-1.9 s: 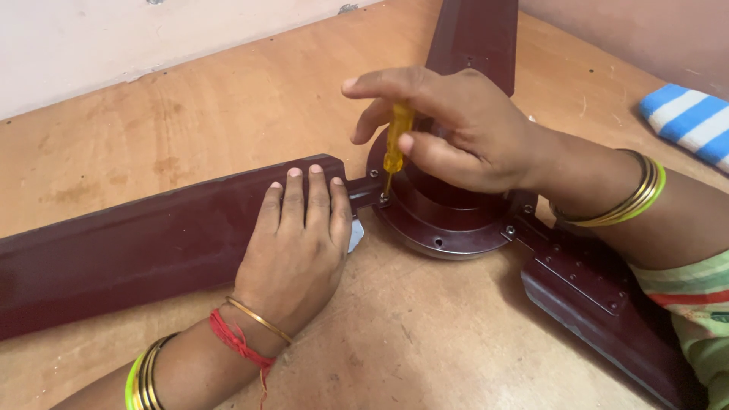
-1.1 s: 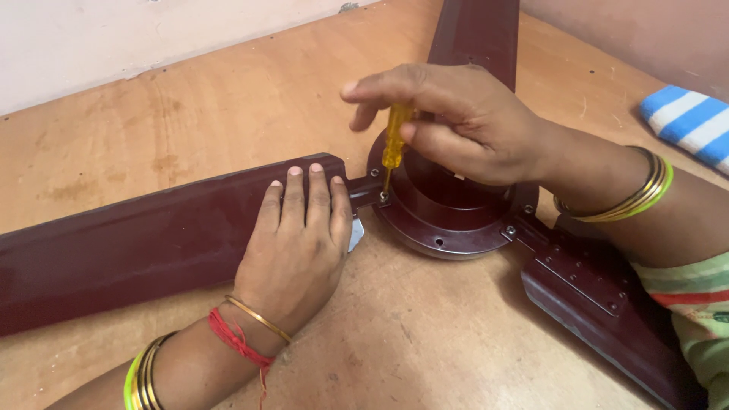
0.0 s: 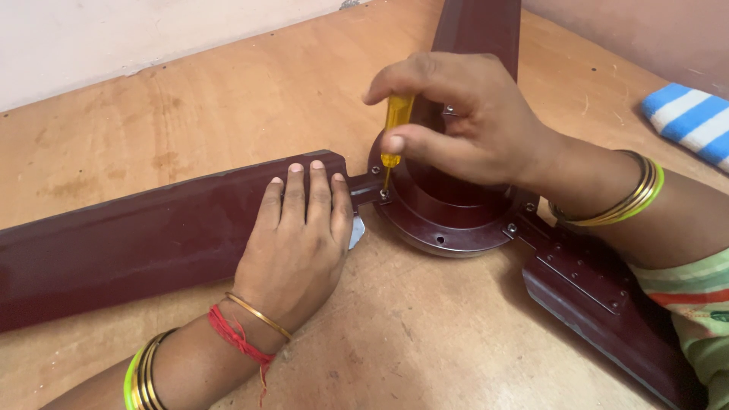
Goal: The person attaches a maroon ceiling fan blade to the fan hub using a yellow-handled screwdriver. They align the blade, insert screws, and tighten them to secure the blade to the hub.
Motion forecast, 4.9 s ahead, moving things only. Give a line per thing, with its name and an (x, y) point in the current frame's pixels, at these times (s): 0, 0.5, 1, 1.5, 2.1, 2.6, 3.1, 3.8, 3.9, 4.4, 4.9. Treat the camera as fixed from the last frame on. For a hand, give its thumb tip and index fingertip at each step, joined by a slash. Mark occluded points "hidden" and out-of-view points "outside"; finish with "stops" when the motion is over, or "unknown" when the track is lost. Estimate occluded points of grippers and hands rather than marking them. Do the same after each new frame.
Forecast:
right hand: (394, 134)/(372, 95) (398, 133)/(368, 97) (395, 130)/(364, 94) (391, 138)/(363, 98) (396, 133)/(364, 98) (399, 134)/(365, 99) (400, 130)/(355, 94) (395, 118)/(361, 81) (384, 134)/(365, 86) (381, 140)/(360, 96) (378, 137)/(361, 96)

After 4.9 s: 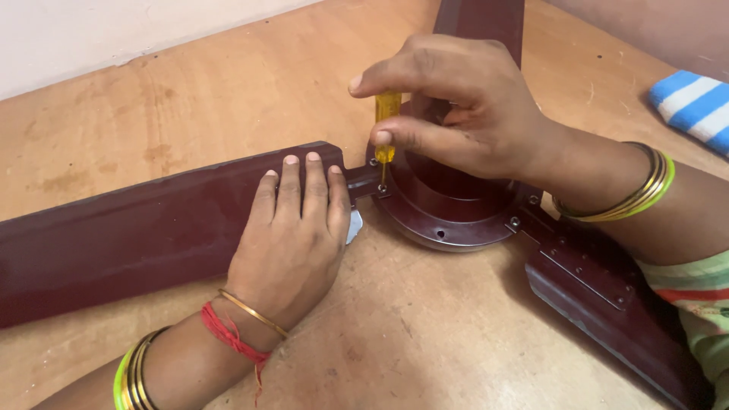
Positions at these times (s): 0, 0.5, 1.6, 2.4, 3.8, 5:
left hand: (330, 222)/(328, 165) (330, 221)/(328, 165) (335, 219)/(329, 165) (339, 218)/(329, 165) (349, 222)/(326, 169) (347, 222)/(326, 168)
right hand: (377, 130)/(360, 86) (392, 122)/(351, 92) (398, 127)/(341, 77) (384, 140)/(341, 94) (382, 164)/(396, 113) (374, 151)/(386, 112)

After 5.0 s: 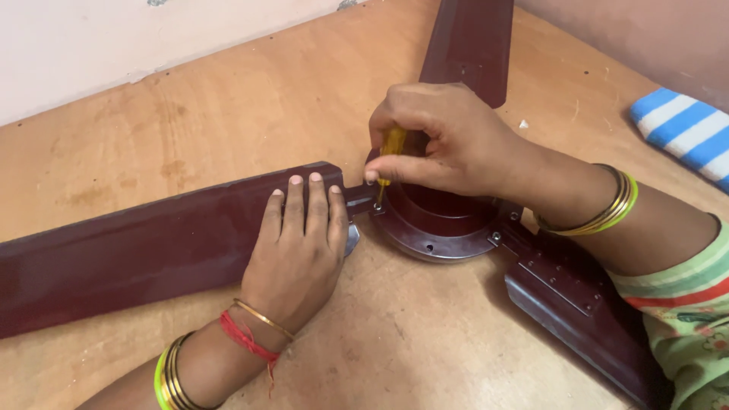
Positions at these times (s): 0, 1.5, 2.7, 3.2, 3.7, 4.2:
yellow-handled screwdriver: (390, 155) (378, 170) (387, 156) (383, 122) (376, 131) (369, 145)
left hand: (348, 233)/(330, 186) (337, 234)/(329, 188) (337, 232)/(329, 186) (337, 238)/(329, 184) (344, 248)/(310, 170) (345, 248)/(310, 170)
right hand: (370, 175)/(380, 142) (374, 168)/(346, 132) (362, 168)/(383, 127) (381, 119)/(386, 83) (370, 140)/(376, 96) (361, 162)/(371, 116)

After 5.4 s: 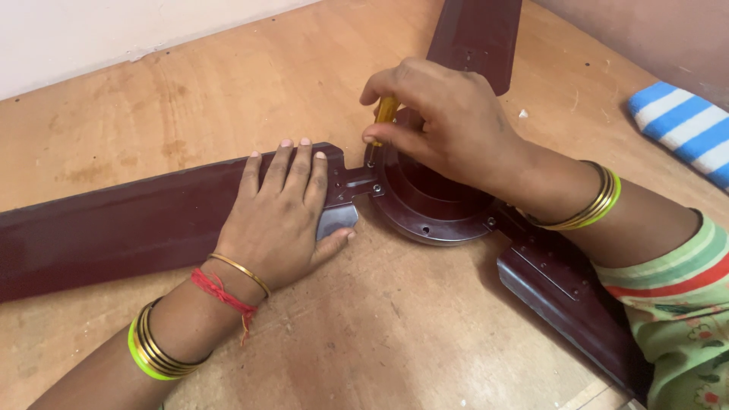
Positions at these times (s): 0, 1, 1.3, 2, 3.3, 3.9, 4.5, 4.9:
yellow-handled screwdriver: (382, 122) (373, 124) (391, 107) (389, 124) (415, 130) (422, 111) (430, 99) (435, 86)
right hand: (365, 137)/(370, 96) (378, 121)/(345, 79) (379, 101)/(393, 71) (370, 122)/(378, 64) (414, 104)/(388, 84) (407, 91)/(395, 62) (413, 83)/(407, 49) (415, 73)/(413, 40)

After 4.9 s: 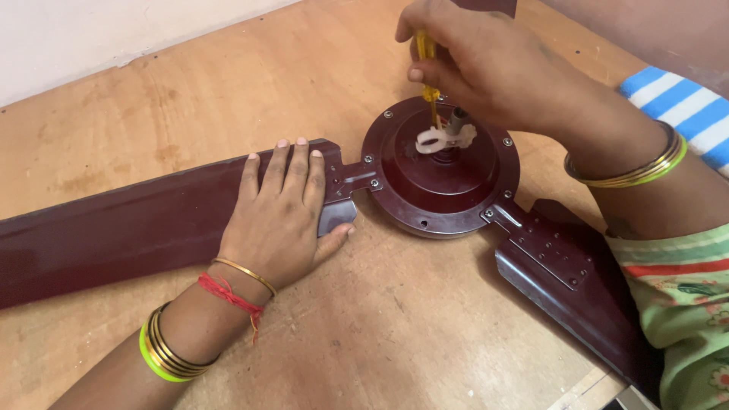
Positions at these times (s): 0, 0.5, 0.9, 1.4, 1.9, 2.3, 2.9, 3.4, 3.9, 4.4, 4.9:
yellow-handled screwdriver: (429, 80) (438, 76) (425, 103) (446, 75) (463, 78) (452, 58) (449, 63) (449, 71) (468, 79) (447, 93) (446, 75)
right hand: (410, 67)/(407, 35) (433, 86)/(436, 70) (410, 108)/(408, 74) (430, 75)/(440, 54) (430, 63)/(449, 36) (424, 50)/(431, 28) (424, 58)/(425, 36) (433, 65)/(432, 56) (436, 73)/(451, 57) (427, 92)/(434, 69) (430, 84)/(437, 57)

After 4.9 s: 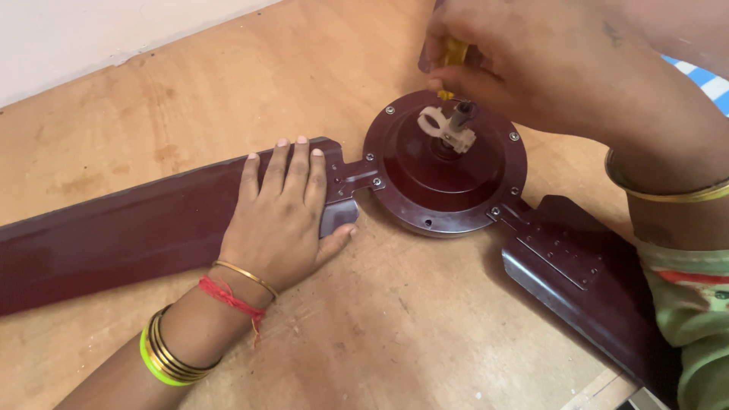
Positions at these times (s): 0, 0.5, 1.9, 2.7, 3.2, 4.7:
yellow-handled screwdriver: (450, 73) (464, 102) (456, 50) (385, 163) (403, 181) (416, 152)
fan shaft with white connector and wires: (453, 128) (454, 134) (458, 128) (456, 110) (456, 110) hidden
right hand: (433, 82)/(441, 54) (434, 100)/(451, 71) (431, 65)/(439, 30) (382, 169)/(384, 140) (394, 169)/(401, 150) (413, 145)/(424, 121)

